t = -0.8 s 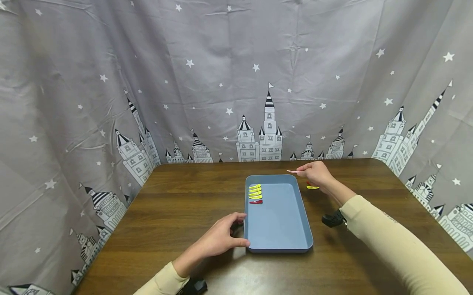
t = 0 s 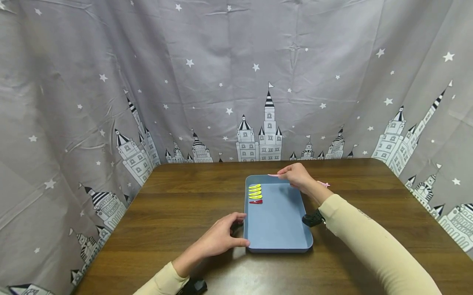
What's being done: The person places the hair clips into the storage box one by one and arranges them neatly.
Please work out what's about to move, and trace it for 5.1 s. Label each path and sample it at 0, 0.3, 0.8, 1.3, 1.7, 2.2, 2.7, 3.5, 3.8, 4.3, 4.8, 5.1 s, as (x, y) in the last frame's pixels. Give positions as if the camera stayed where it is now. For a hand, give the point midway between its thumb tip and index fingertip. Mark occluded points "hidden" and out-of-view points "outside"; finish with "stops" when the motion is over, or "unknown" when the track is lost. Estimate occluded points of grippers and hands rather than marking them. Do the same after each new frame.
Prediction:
pink hair clip: (274, 175) (270, 178) (268, 183) stops
right hand: (269, 176) (265, 179) (264, 183) (263, 185) (262, 186) (262, 186) (262, 187) (265, 180) (270, 178) (283, 175) (294, 174) (300, 173)

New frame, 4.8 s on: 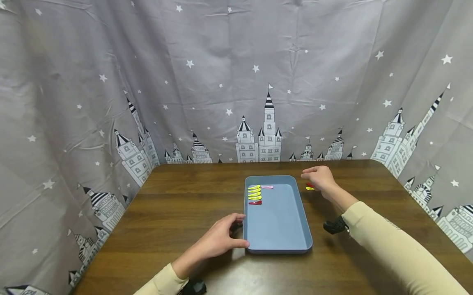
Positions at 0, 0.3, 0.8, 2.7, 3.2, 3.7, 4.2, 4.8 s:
right hand: (293, 175) (300, 174) (312, 175) (315, 189) (315, 187) (315, 190) (318, 190) (319, 190)

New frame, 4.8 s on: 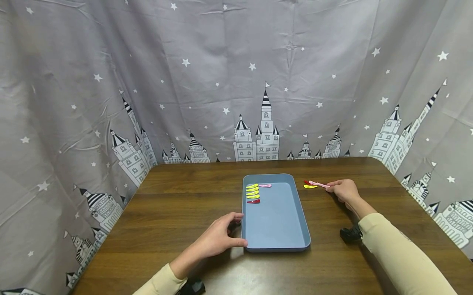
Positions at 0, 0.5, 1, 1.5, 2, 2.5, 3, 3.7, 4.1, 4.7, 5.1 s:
pink hair clip: (324, 186) (325, 186) (325, 185) (320, 181) (313, 176) (304, 173) (296, 171) (286, 172) (277, 174) (269, 179) (266, 183)
right hand: (317, 188) (317, 188) (318, 188) (315, 183) (308, 178) (300, 174) (291, 173) (281, 174) (272, 176) (264, 180) (262, 184)

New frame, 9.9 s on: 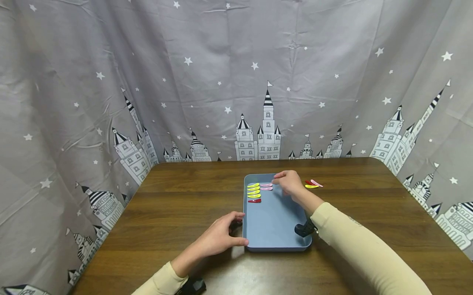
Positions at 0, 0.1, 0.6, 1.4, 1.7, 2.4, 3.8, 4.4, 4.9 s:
right hand: (264, 181) (266, 179) (278, 174) (298, 174) (301, 177) (309, 183) (311, 186) (310, 183) (307, 181)

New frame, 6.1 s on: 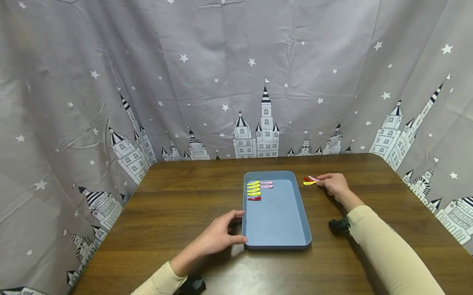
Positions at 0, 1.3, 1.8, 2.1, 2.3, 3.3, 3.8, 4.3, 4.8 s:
pink hair clip: (314, 179) (315, 180) (316, 178) (314, 175) (313, 174) (296, 171) (288, 172) (278, 175) (270, 180)
right hand: (307, 181) (309, 182) (311, 180) (309, 177) (308, 176) (291, 173) (283, 174) (273, 176) (265, 180)

